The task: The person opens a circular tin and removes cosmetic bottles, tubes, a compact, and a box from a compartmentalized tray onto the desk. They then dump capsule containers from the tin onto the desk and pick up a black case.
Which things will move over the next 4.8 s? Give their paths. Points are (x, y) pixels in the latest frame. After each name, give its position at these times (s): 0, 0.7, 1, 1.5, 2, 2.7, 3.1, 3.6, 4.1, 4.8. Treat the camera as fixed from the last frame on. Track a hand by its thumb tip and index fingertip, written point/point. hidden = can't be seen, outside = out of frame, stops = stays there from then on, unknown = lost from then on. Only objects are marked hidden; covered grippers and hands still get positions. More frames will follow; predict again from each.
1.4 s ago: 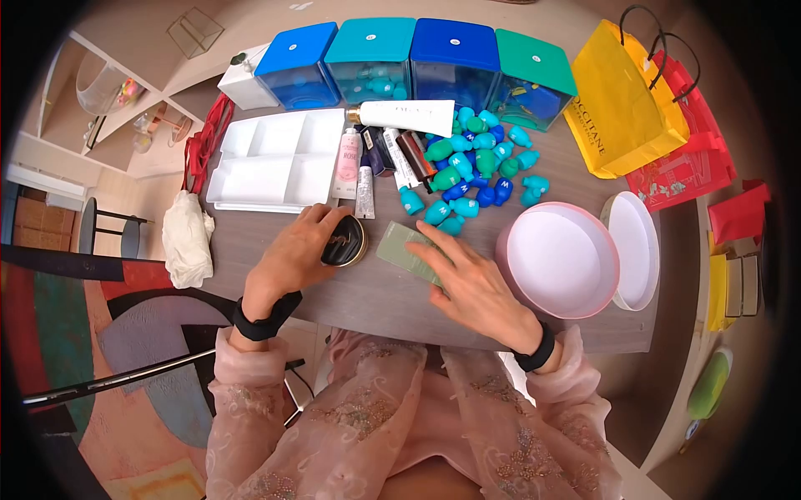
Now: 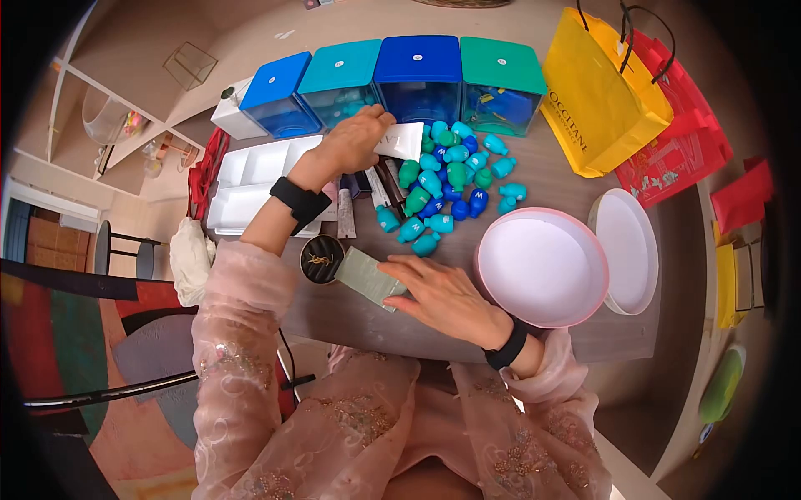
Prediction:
large white cosmetic tube with gold cap: (382, 140) (363, 180) stops
left hand: (369, 154)/(389, 125) (357, 189)/(379, 173) (356, 201)/(386, 184) (405, 189)/(420, 154) (441, 190)/(464, 166) (427, 159)/(429, 133) (448, 161)/(457, 138) (466, 164)/(477, 139) (468, 197)/(463, 171) (469, 209)/(484, 182)

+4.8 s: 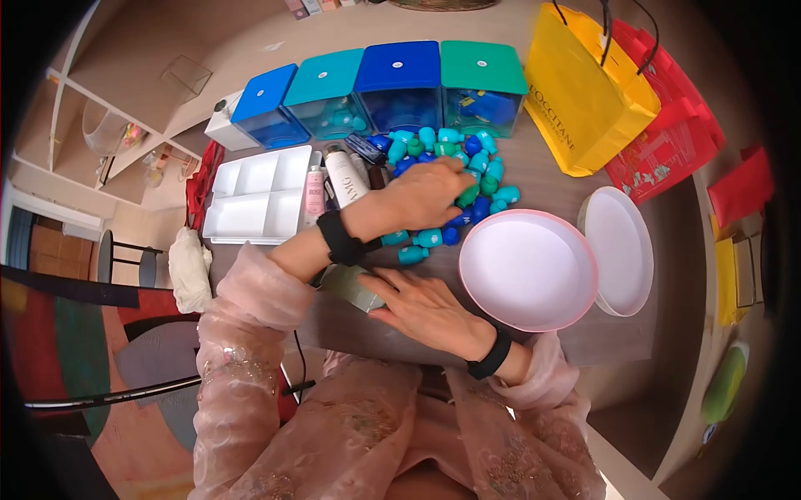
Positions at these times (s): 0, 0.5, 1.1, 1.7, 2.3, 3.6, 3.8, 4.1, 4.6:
left hand: (452, 213)/(467, 185) (393, 177)/(411, 173) (377, 192)/(376, 175) (382, 159)/(380, 135) (336, 206)/(342, 196) (291, 233)/(299, 230) (292, 233)/(300, 231) (300, 234)/(307, 232) (302, 233)/(309, 230)
right hand: (378, 313)/(369, 275) (378, 313)/(369, 276) (377, 313)/(367, 275) (377, 313)/(368, 275) (375, 312)/(365, 270) (507, 406)/(515, 391) (499, 408)/(504, 396) (500, 405)/(504, 394) (507, 416)/(510, 407)

